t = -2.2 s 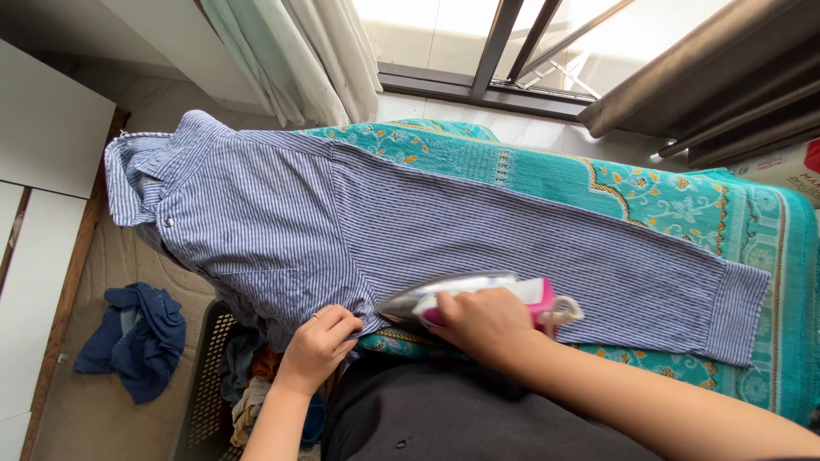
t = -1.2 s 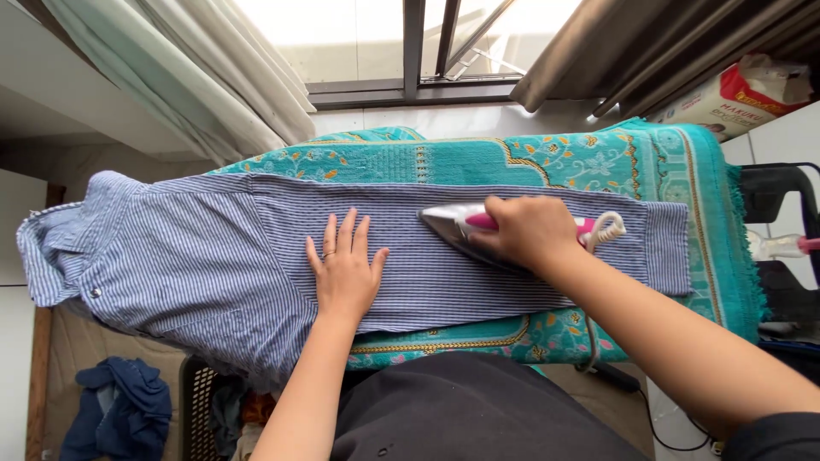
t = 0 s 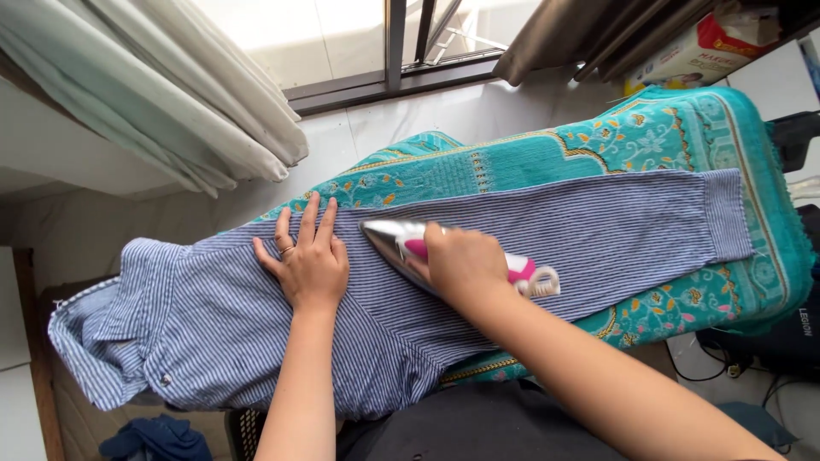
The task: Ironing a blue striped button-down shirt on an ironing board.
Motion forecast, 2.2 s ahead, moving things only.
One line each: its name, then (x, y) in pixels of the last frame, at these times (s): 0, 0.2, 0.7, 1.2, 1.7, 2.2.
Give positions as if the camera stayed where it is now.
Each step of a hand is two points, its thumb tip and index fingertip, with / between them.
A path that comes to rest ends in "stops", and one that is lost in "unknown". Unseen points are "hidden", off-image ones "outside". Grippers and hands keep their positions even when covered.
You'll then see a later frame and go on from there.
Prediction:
pink and white iron: (448, 260) (445, 255) (655, 258) (633, 252) (585, 255) (726, 226)
left hand: (331, 239)/(333, 204) (328, 238)/(329, 202) (332, 238)/(334, 204) (466, 234)/(464, 202) (454, 209)/(450, 208) (458, 207)/(450, 219)
right hand: (407, 260)/(437, 246) (401, 255)/(430, 241) (652, 224)/(690, 232) (594, 237)/(626, 234) (538, 254)/(564, 242) (715, 203)/(751, 208)

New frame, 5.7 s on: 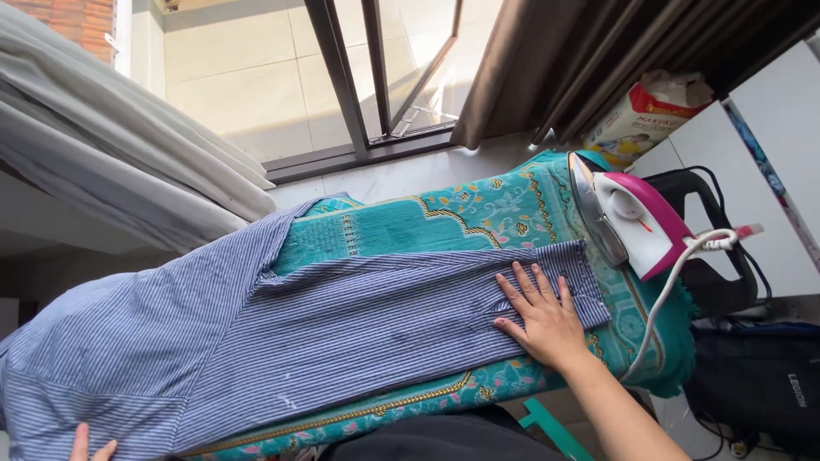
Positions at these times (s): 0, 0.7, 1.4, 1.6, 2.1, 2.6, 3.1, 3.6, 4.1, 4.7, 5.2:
pink and white iron: (628, 220) (556, 234) (312, 331) (300, 307) (424, 295) (395, 273) (519, 297) (536, 296) (439, 315) (265, 377) (183, 380)
blue striped button-down shirt: (243, 346) (239, 344) (238, 341) (236, 340) (247, 317) (247, 317) (247, 317) (247, 317) (247, 317) (247, 317) (282, 302)
left hand: (124, 442)/(98, 419) (193, 317)/(183, 309) (253, 246)/(244, 251) (254, 248)/(242, 251) (285, 287)/(293, 270) (296, 286)/(304, 264) (302, 281)/(314, 260) (305, 282)/(319, 262) (266, 303)/(273, 290) (159, 385)/(148, 360) (37, 447)/(76, 435)
right hand: (495, 325)/(495, 275) (538, 224)/(577, 213) (288, 326)/(315, 318) (279, 293)/(306, 289) (409, 270)/(445, 277) (382, 253)/(411, 259) (519, 264)/(555, 279) (537, 260)/(578, 279) (418, 313)/(450, 305) (246, 409)/(260, 381) (165, 419)/(179, 383)

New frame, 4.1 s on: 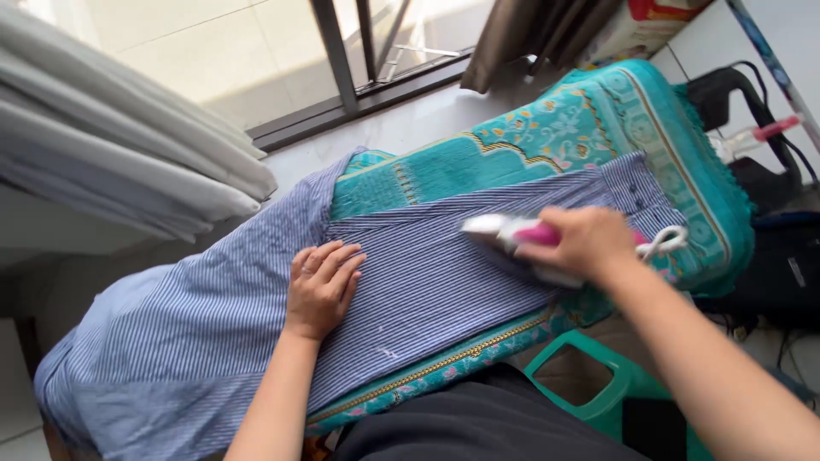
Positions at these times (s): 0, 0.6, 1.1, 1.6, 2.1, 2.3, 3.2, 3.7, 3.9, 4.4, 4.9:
pink and white iron: (545, 246) (377, 348) (281, 372) (312, 376) (227, 413) (271, 392) (209, 424) (429, 288) (417, 300) (446, 323) (480, 252)
blue striped button-down shirt: (295, 307) (295, 307) (342, 275) (334, 289) (341, 274) (334, 282) (325, 291) (318, 308) stops
left hand: (358, 268)/(361, 253) (256, 376)/(237, 353) outside/(164, 449) outside outside/(130, 449) outside outside (284, 389)/(259, 370) (283, 391)/(261, 375) (379, 316)/(369, 291) (349, 278)/(347, 257)
right hand: (520, 249)/(551, 235) (367, 378)/(374, 347) (280, 407)/(284, 368) (320, 403)/(325, 363) (225, 439)/(235, 399) (276, 418)/(286, 378) (209, 431)/(215, 417) (412, 290)/(441, 271) (400, 294)/(430, 275) (422, 321)/(448, 303) (449, 243)/(477, 228)

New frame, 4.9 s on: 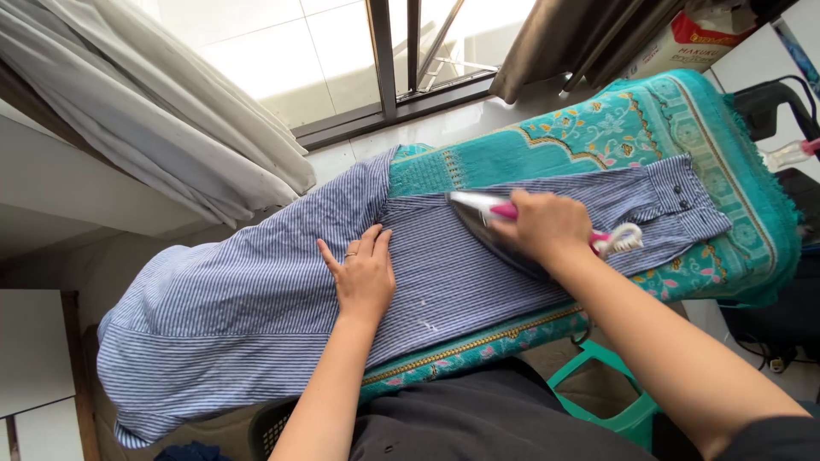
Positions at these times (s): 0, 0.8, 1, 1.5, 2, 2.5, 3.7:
pink and white iron: (523, 233) (404, 313) (401, 325) (499, 285) (674, 207) (707, 201) (795, 151)
blue striped button-down shirt: (346, 288) (346, 288) (346, 288) (346, 288) (346, 288) (346, 288) (371, 285)
left hand: (387, 253)/(385, 233) (269, 307)/(291, 290) (323, 295)/(334, 276) (384, 349)/(378, 323) (387, 350)/(372, 331) (458, 278)/(446, 263) (291, 353)/(274, 360)
right hand: (489, 226)/(517, 214) (380, 346)/(389, 327) (394, 355)/(398, 345) (479, 318)/(488, 293) (642, 189)/(681, 192) (673, 183)/(712, 183) (620, 208)/(625, 168)

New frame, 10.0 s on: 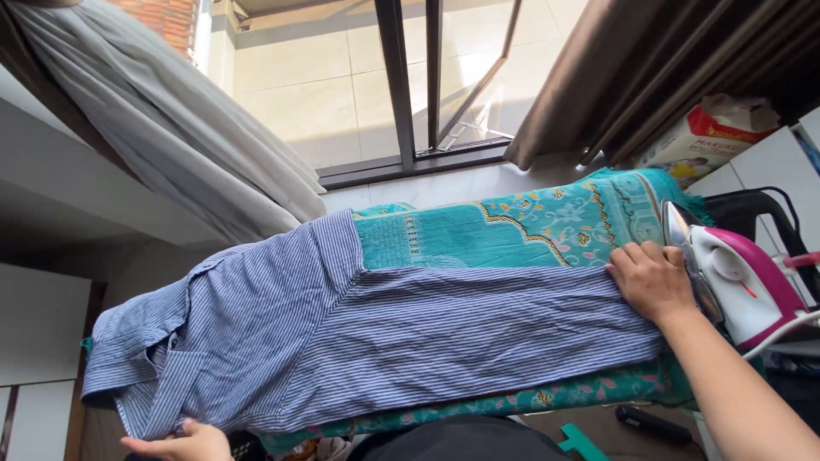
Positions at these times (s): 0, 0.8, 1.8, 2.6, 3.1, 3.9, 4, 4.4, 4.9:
pink and white iron: (730, 282) (730, 282) (668, 257) (177, 404) (145, 397) (151, 395) (151, 412) (164, 417) (154, 423)
blue striped button-down shirt: (320, 333) (333, 335) (333, 335) (314, 327) (306, 321) stops
left hand: (191, 427)/(128, 451) (400, 291)/(390, 268) (344, 352)/(317, 319) (171, 375)/(168, 382) (178, 373)/(177, 378) (174, 369)/(175, 375) (175, 368)/(175, 374) (182, 368)/(177, 378) (183, 371)/(178, 378)
right hand: (609, 267)/(618, 262) (589, 334)/(615, 292) (700, 277)/(723, 274) (245, 404)/(275, 377) (220, 380)/(251, 361) (224, 371)/(253, 349) (246, 397)/(275, 371) (238, 422)/(263, 393) (250, 422)/(278, 393)

